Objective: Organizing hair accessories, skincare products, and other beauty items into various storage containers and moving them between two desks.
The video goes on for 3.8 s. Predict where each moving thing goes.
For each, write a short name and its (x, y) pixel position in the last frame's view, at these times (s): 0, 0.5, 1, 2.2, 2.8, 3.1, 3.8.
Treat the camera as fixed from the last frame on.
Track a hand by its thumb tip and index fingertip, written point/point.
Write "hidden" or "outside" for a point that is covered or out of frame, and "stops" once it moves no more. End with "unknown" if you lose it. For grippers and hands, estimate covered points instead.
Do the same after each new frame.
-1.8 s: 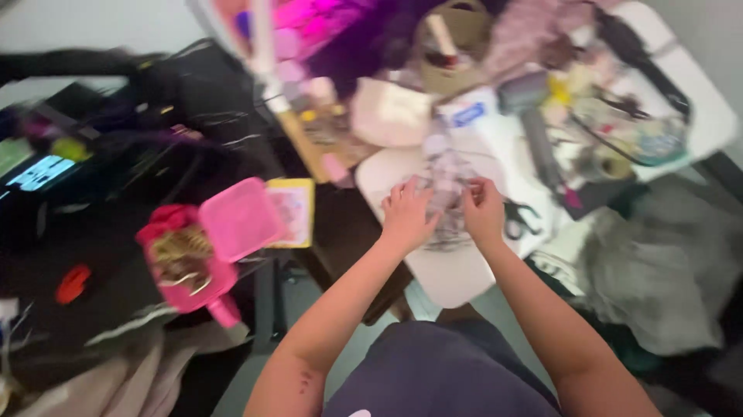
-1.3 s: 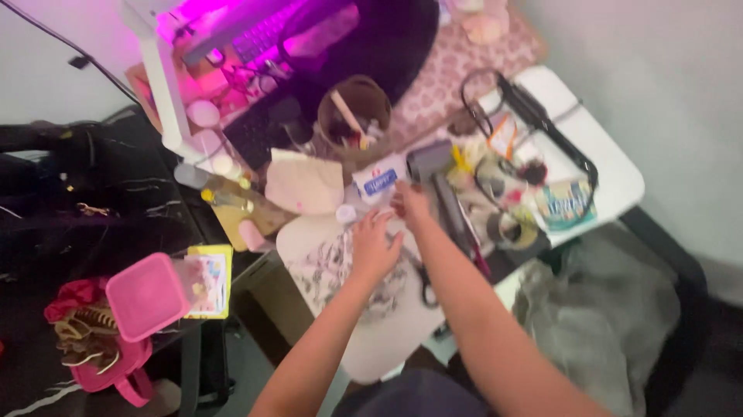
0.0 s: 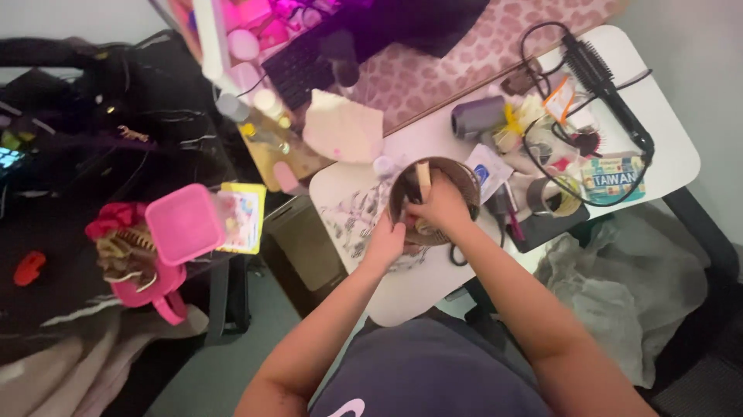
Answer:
brown woven basket: (434, 200) (403, 200) (409, 204) (407, 200) (405, 198) (412, 199) (413, 189)
cream cosmetic tube: (424, 178) (476, 150) hidden hidden hidden hidden hidden
small white bottle with black cap: hidden (446, 155) (396, 203) hidden hidden hidden hidden
left hand: (399, 226)/(397, 201) (378, 222)/(374, 191) (383, 221)/(374, 193) (384, 219)/(381, 192) (381, 218)/(390, 199) (385, 215)/(390, 198) (388, 208)/(396, 197)
right hand: (407, 208)/(429, 169) (447, 177)/(452, 137) (392, 226)/(391, 190) (415, 205)/(407, 195) (412, 200)/(405, 197) (415, 207)/(412, 195) (431, 216)/(419, 200)

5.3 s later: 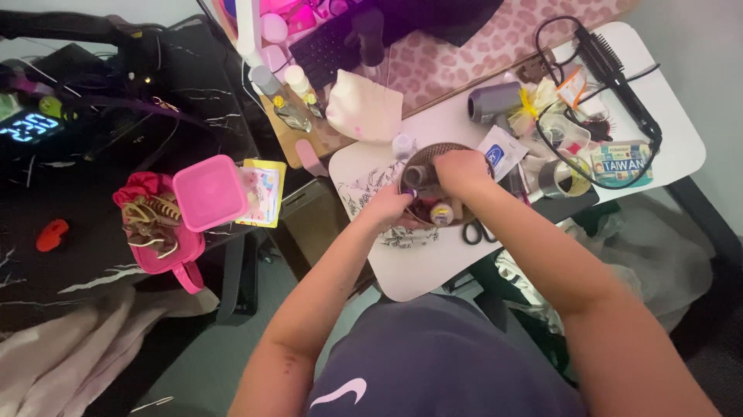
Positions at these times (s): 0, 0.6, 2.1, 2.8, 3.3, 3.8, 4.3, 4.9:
brown woven basket: (445, 183) (446, 165) (467, 146) (468, 149) (473, 151) (464, 148) (468, 143) (463, 142)
small spray bottle with pale cap: (418, 176) (458, 141) hidden hidden hidden hidden hidden hidden
left hand: (414, 194)/(421, 186) (415, 183)/(420, 173) (448, 155)/(444, 134) (455, 142)/(464, 129) (459, 135)/(455, 129) (449, 133)/(450, 108) (462, 130)/(460, 103) (450, 124)/(452, 108)
right hand: (447, 182)/(446, 171) (472, 151)/(482, 137) (445, 128)/(457, 122) (488, 137)/(490, 129) (489, 137)/(491, 129) (462, 131)/(464, 125) (462, 162)/(464, 147) (466, 141)/(466, 135)

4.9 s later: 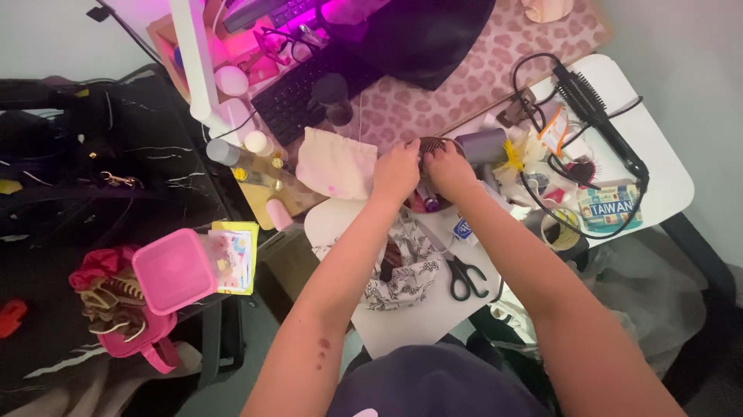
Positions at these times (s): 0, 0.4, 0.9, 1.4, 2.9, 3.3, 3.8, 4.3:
small spray bottle with pale cap: hidden hidden (442, 156) hidden hidden (426, 155) (434, 148) (434, 148)
left hand: (416, 157)/(417, 140) (409, 159)/(413, 140) (411, 157)/(415, 140) (409, 159)/(415, 139) (416, 160)/(417, 138) (427, 154)/(426, 137) (429, 187)/(414, 169) (375, 164)/(373, 151)
right hand: (435, 169)/(434, 163) (427, 166)/(427, 157) (437, 170)/(449, 142) (431, 156)/(431, 141) (447, 174)/(446, 172) (430, 163)/(447, 156) (467, 172)/(454, 163) (441, 165)/(444, 157)

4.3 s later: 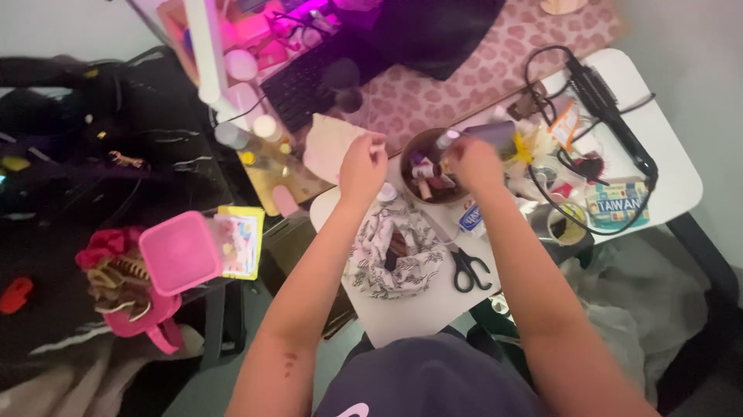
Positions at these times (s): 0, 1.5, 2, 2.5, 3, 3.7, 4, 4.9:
clear bottle with grey cap: (240, 141) (240, 141) (244, 130) (250, 116) (492, 135) (473, 138) (463, 140) (429, 142)
white bottle with white cap: (387, 193) (387, 193) (387, 193) (387, 193) (387, 193) (387, 193) (387, 193) (373, 181)
left hand: (382, 154)/(381, 141) (328, 189)/(321, 171) (243, 219)/(237, 206) (294, 188)/(289, 175) (450, 173)/(449, 163) (447, 183)/(439, 172) (447, 187)/(435, 171) (358, 205)/(350, 185)
right hand: (447, 158)/(450, 151) (374, 174)/(383, 156) (242, 143)/(243, 119) (274, 122)/(291, 88) (485, 151)/(511, 121) (453, 154)/(464, 126) (449, 163)/(455, 126) (384, 183)/(379, 172)

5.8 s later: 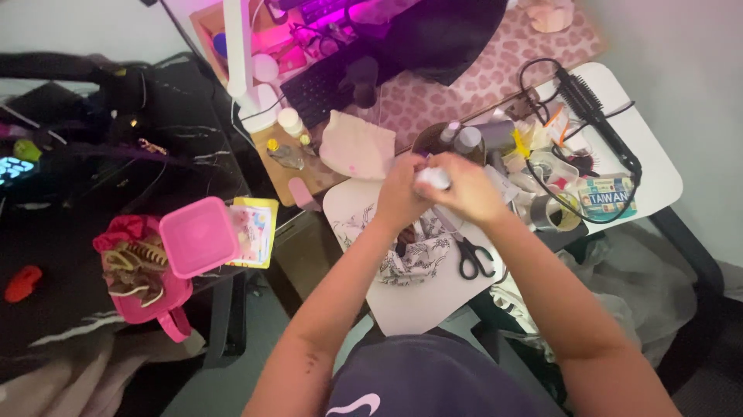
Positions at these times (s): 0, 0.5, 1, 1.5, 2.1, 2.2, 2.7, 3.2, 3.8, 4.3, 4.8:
white bottle with white cap: (432, 180) (492, 96) (451, 143) (396, 206) (393, 202) (396, 185) (426, 156) (436, 150) stops
bottle with cream cap: (291, 122) (291, 122) (291, 122) (291, 122) (291, 122) (291, 122) (296, 130) (280, 109) (440, 164) (429, 160) (424, 152)
left hand: (440, 192)/(424, 164) (373, 192)/(337, 163) (349, 186)/(335, 171) (384, 184)/(398, 190) (382, 177)/(396, 184) (380, 175)/(387, 177) (304, 140)/(283, 111) (287, 113)/(273, 98) (447, 178)/(437, 147) (430, 175)/(427, 146) (432, 170)/(420, 139)
right hand: (421, 183)/(436, 161) (527, 80)/(519, 88) (473, 129)/(472, 132) (390, 215)/(400, 196) (376, 207)/(392, 186) (387, 194)/(402, 174) (431, 160)/(429, 136) (456, 154)/(461, 145) (446, 191)/(461, 177) (441, 183)/(439, 175) (462, 171)/(465, 162)

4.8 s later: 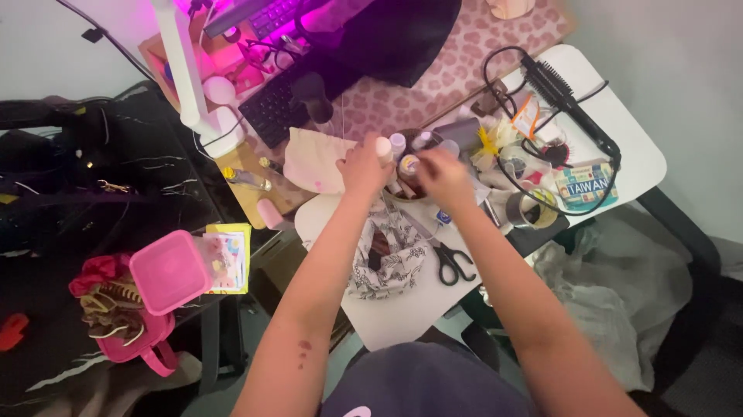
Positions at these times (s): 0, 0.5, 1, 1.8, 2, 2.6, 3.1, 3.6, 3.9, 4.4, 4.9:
white and blue wipes pack: (447, 214) (447, 214) (447, 214) (425, 174) (431, 172) (427, 174) stops
bottle with cream cap: (382, 149) (424, 161) (443, 159) (455, 143) (455, 143) (455, 143) (455, 143) hidden hidden hidden hidden
orange and white spouted sachet: (525, 117) (525, 117) (525, 117) (525, 117) (525, 117) (527, 110) (528, 93) (409, 132) (412, 136) (410, 135) (385, 151)
left hand: (393, 166)/(376, 137) (435, 176)/(418, 149) (439, 183)/(429, 166) (402, 171)/(401, 154) (434, 192)/(433, 154) (473, 171)/(456, 151) (424, 157)/(416, 137) (400, 171)/(389, 179) (391, 158)/(388, 154) (395, 157)/(383, 139) (383, 141)/(372, 135)
right hand: (419, 164)/(420, 155) (445, 183)/(454, 171) (462, 147)/(460, 132) (433, 180)/(432, 172) (441, 179)/(440, 173) (525, 134)/(539, 115) (555, 92)/(560, 85) (426, 115)/(426, 107) (428, 125)/(427, 117) (451, 118)/(449, 111) (442, 140)/(438, 137)

